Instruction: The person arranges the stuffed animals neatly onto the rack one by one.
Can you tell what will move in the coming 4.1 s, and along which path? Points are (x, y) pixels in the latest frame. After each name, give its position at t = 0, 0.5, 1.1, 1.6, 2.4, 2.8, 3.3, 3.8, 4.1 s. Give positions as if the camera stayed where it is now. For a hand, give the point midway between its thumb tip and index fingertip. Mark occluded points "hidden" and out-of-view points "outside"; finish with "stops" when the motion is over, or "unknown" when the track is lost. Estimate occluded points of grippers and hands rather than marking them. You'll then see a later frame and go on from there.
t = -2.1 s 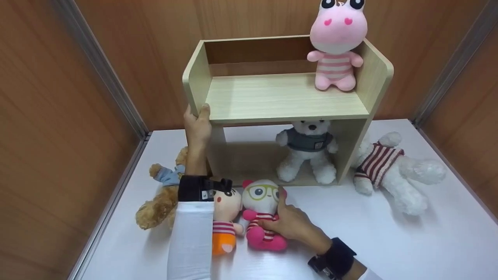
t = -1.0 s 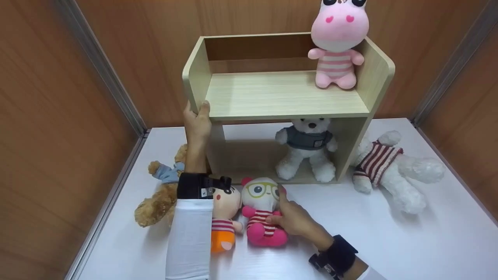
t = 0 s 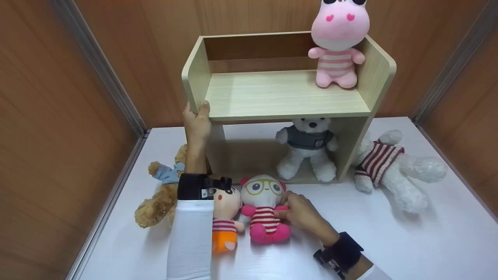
pink and white panda plush with yellow glasses: (264, 208) (265, 208) (267, 206) (268, 198) (277, 177) (283, 166) (294, 142) (297, 114) (300, 98)
right hand: (273, 209) (272, 216) (277, 212) (278, 204) (285, 186) (291, 179) (302, 156) (303, 129) (306, 114)

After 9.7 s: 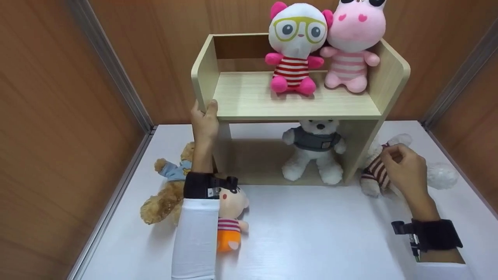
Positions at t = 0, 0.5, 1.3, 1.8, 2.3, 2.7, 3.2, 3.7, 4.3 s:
white teddy bear in red-striped sweater: (391, 169) (394, 170) (395, 169) (395, 170) (397, 170) (396, 171) (397, 173) (399, 173) (402, 176)
right hand: (380, 154) (387, 155) (386, 163) (389, 168) (390, 169) (391, 169) (394, 169) (399, 169) (402, 175)

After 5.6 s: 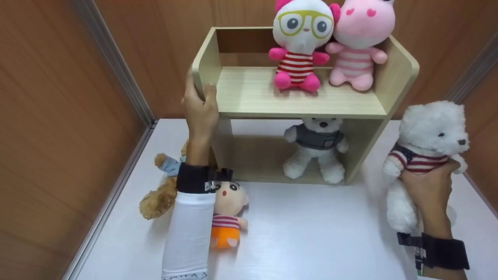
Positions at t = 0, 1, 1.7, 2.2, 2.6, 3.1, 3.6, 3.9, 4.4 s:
white teddy bear in red-striped sweater: (423, 167) (345, 179) (285, 187) (277, 184) (271, 176) (267, 165) (268, 155) (273, 150) (270, 148)
right hand: (419, 161) (339, 172) (274, 182) (272, 178) (267, 168) (263, 156) (267, 143) (274, 137) (272, 136)

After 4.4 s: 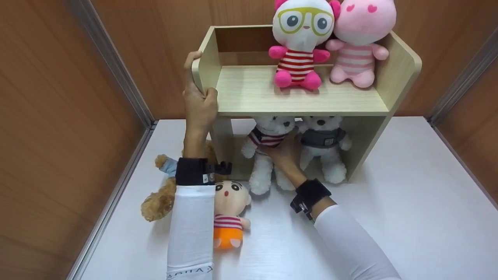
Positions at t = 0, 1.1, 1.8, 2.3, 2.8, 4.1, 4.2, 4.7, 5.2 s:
right hand: (273, 135) (278, 132) (282, 130) (285, 130) (286, 131) (299, 136) (299, 139) (338, 123) (401, 63)

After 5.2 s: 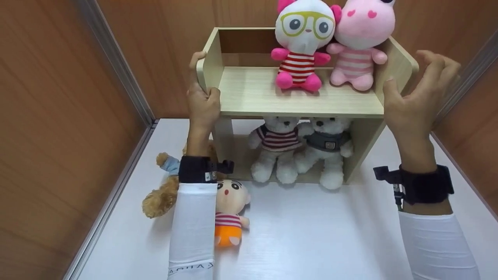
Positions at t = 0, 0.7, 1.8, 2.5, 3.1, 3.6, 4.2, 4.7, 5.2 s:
left hand: (206, 73) (205, 73) (206, 73) (197, 106) (220, 158) (231, 181) (230, 192) stops
right hand: (399, 67) (397, 53) stops

